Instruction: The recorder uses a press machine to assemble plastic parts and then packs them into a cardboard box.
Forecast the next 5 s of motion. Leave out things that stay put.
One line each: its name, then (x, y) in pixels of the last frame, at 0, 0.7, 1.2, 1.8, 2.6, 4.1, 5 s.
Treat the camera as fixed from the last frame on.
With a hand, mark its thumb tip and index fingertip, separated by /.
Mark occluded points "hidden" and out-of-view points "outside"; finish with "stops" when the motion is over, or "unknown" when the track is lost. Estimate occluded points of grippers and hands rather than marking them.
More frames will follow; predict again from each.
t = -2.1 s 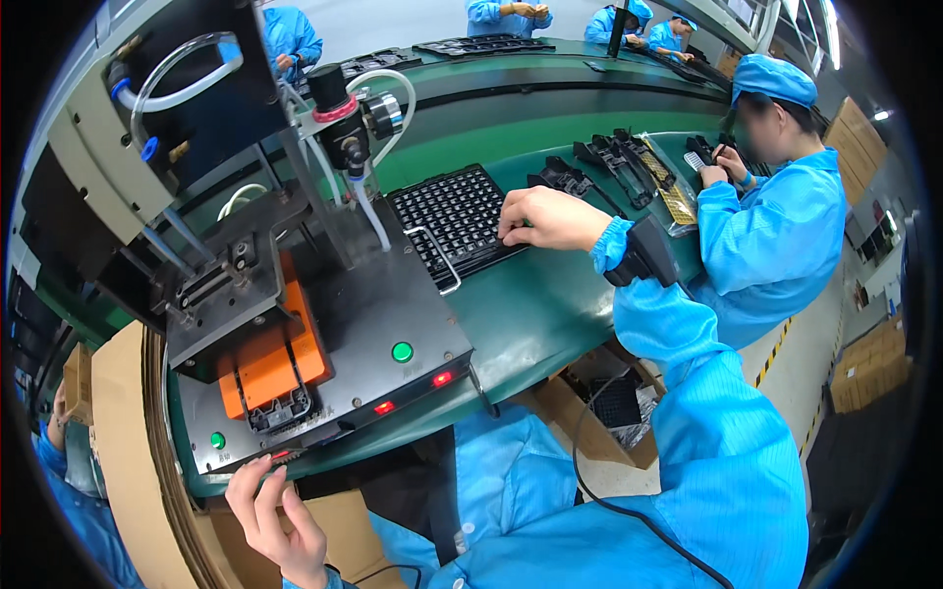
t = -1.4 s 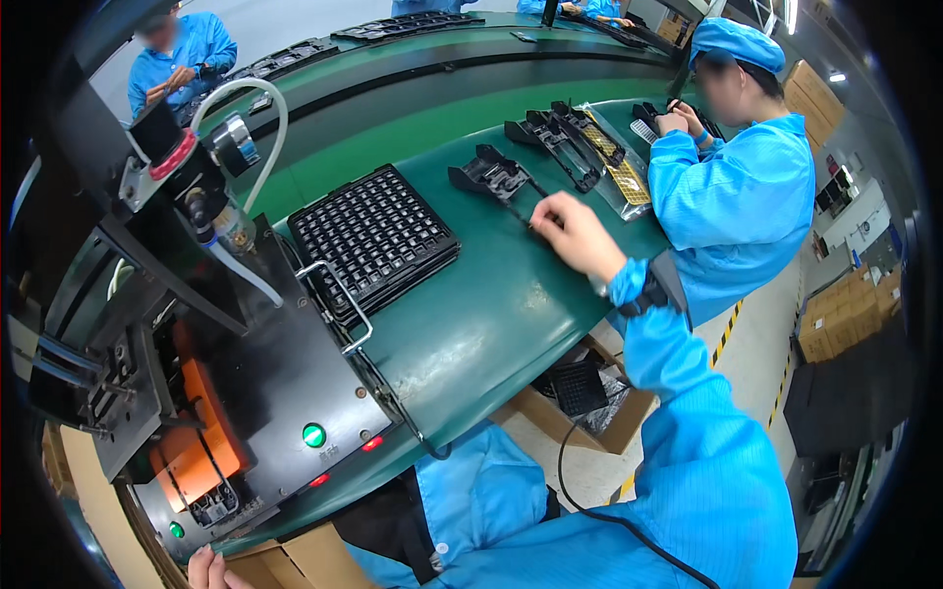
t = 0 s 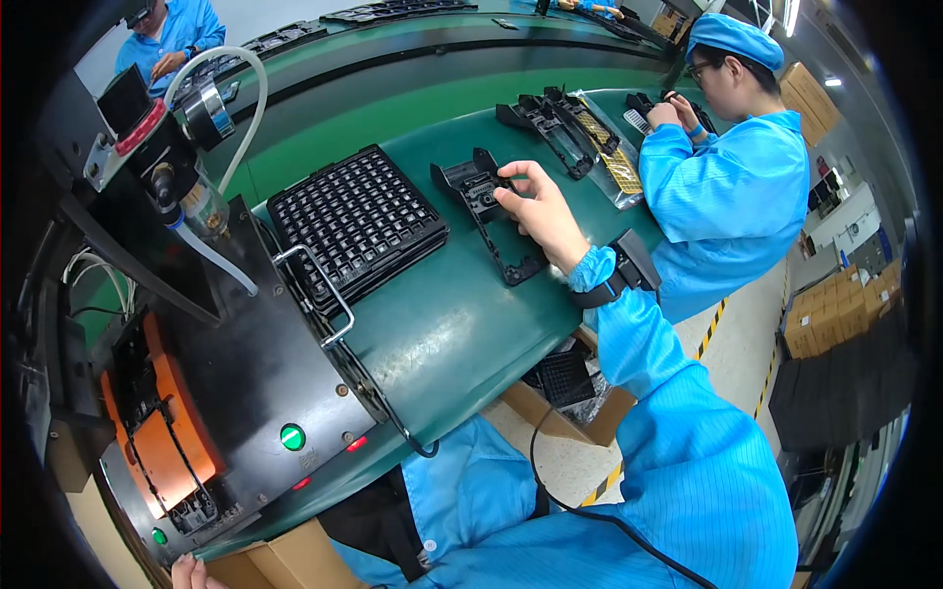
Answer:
black plastic housing frame: (491, 215) (490, 213) (490, 218) (492, 219) (494, 225) (493, 225) (495, 234)
right hand: (496, 194)/(502, 176) (499, 194)/(500, 174) (497, 191)/(500, 177) (497, 195)/(494, 170) (503, 200)/(498, 174) (504, 189)/(507, 184) (494, 204)/(495, 196)

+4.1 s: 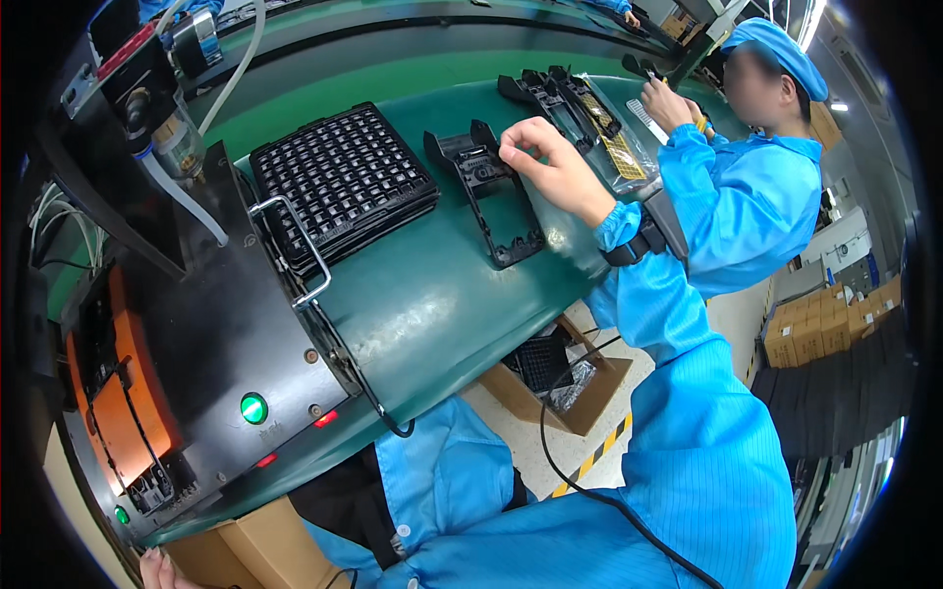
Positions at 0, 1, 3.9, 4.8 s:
black plastic housing frame: (116, 423) (116, 423) (132, 432) outside
black plastic housing frame: (486, 196) (487, 204) (551, 252) (192, 510)
left hand: (170, 576)/(163, 556) (174, 579)/(165, 558) (198, 489)/(158, 455) outside
right hand: (501, 159)/(504, 154) (489, 173)/(491, 166) (549, 358)/(559, 333) (299, 574)/(282, 531)

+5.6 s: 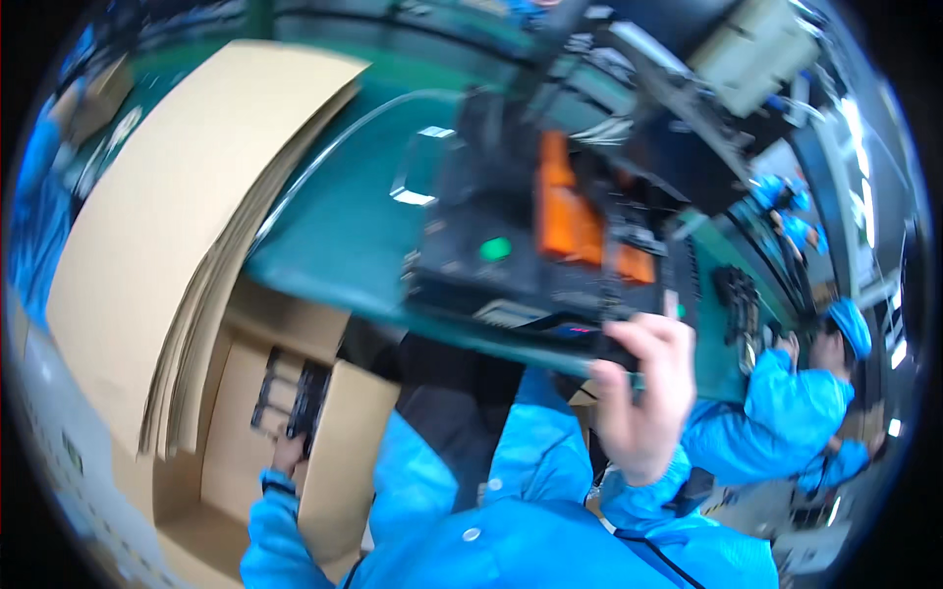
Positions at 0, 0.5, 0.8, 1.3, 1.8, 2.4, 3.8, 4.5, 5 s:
black plastic housing frame: (631, 272) (625, 220) (603, 230) stops
left hand: (298, 437)/(278, 426) (357, 385)/(362, 367) (544, 295)/(558, 257) (510, 299)/(506, 227) (446, 296)/(437, 230) (479, 293)/(460, 230) (507, 291)/(479, 230) (508, 290)/(481, 228) (515, 291)/(488, 232)
right hand: (585, 365)/(614, 328) (583, 264)/(601, 249) (557, 323)/(591, 263) (629, 339)/(657, 285) (682, 287)/(679, 282) (676, 287)/(674, 284) (726, 320)/(726, 315) (724, 316)/(730, 303) (712, 340)/(719, 331)

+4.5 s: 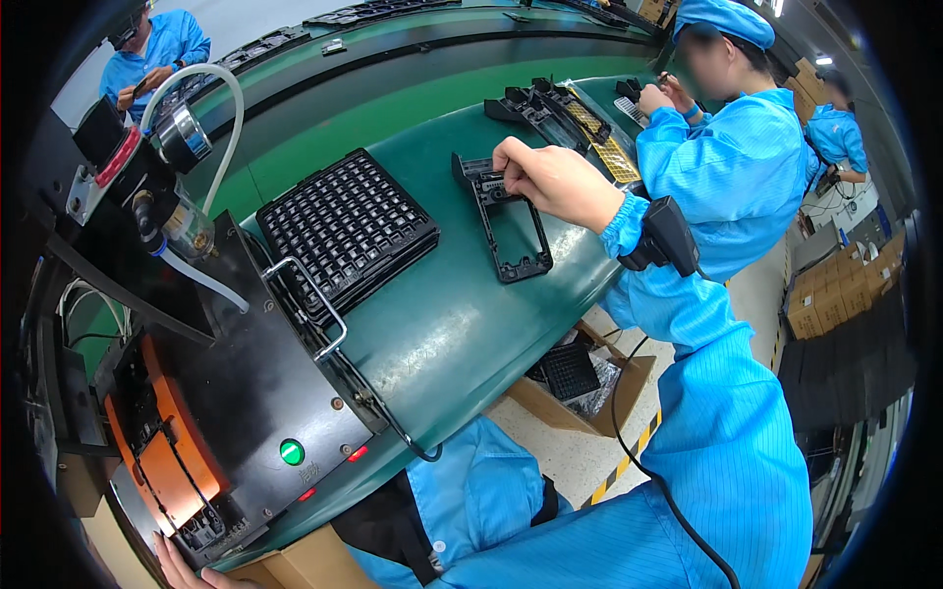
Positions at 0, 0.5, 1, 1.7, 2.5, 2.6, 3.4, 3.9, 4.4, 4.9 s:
black plastic housing frame: (165, 468) (165, 468) (163, 462) outside (371, 581) (365, 585) hidden hidden hidden hidden
black plastic housing frame: (502, 216) (502, 216) (551, 286) (265, 535) (162, 530) (157, 525) (155, 485) (171, 483) stops
left hand: (200, 568)/(165, 537) (198, 575)/(166, 544) (222, 514)/(183, 482) outside (372, 585)/outside (368, 582)/outside (204, 572)/(186, 558) (195, 518)/(151, 469) (211, 559)/(163, 529) (205, 567)/(164, 536)
right hand: (515, 184)/(505, 165) (520, 239)/(519, 218) (551, 367)/(549, 340) outside (233, 560)/(198, 546) (225, 554)/(191, 539) (202, 530)/(177, 508) (213, 523)/(175, 438) (423, 236)/(420, 231) (382, 257)/(380, 256)

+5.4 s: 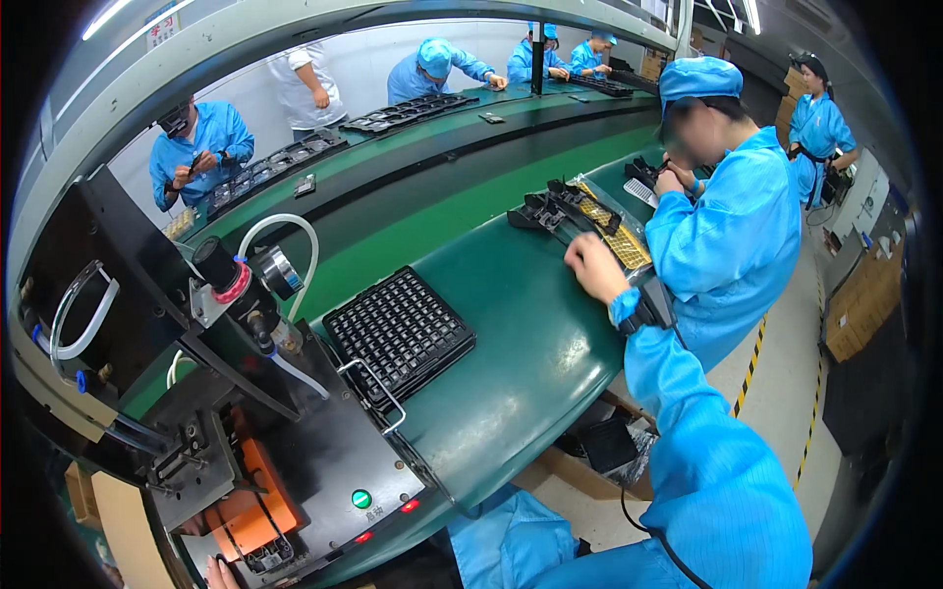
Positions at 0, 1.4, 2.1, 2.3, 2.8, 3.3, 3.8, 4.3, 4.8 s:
black plastic housing frame: (248, 518) (248, 518) (248, 518) (248, 518) (235, 515) outside outside outside outside
black plastic housing frame: (553, 225) (507, 309) (507, 309) (507, 309) (524, 368) (359, 542) (284, 575) (237, 542) (231, 511)
right hand: (571, 259)/(572, 258) (518, 284)/(518, 278) (514, 276)/(511, 276) (506, 321)/(501, 308) (553, 431)/(539, 391) outside outside/(317, 582) (294, 586)/(246, 556) (258, 552)/(235, 531)

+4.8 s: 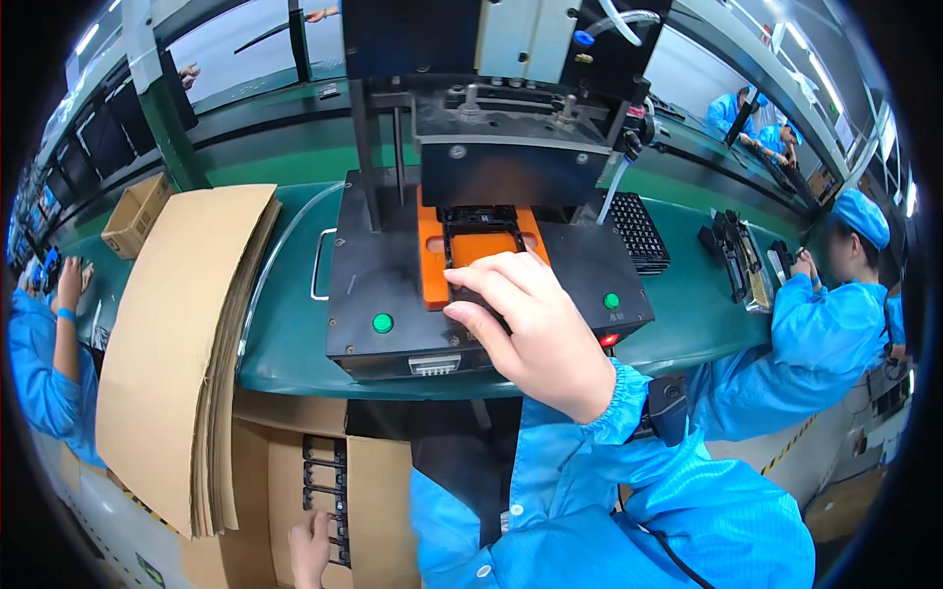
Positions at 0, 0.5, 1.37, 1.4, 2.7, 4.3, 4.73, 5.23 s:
black plastic housing frame: hidden hidden (745, 253) (745, 253) (726, 263) (686, 286) (686, 286) (698, 292)
left hand: (324, 520)/(322, 517) (448, 312)/(442, 267) (384, 370)/(359, 316) (380, 367)/(354, 314) (393, 354)/(369, 307) (396, 356)/(370, 307) (399, 350)/(372, 303) (491, 335)/(496, 289)
right hand: (464, 313)/(462, 276) (482, 370)/(482, 312) (666, 260)/(664, 246) (662, 261)/(659, 250) (738, 262)/(738, 264) (699, 272)/(698, 272) (697, 270)/(695, 267) (690, 342)/(693, 324)

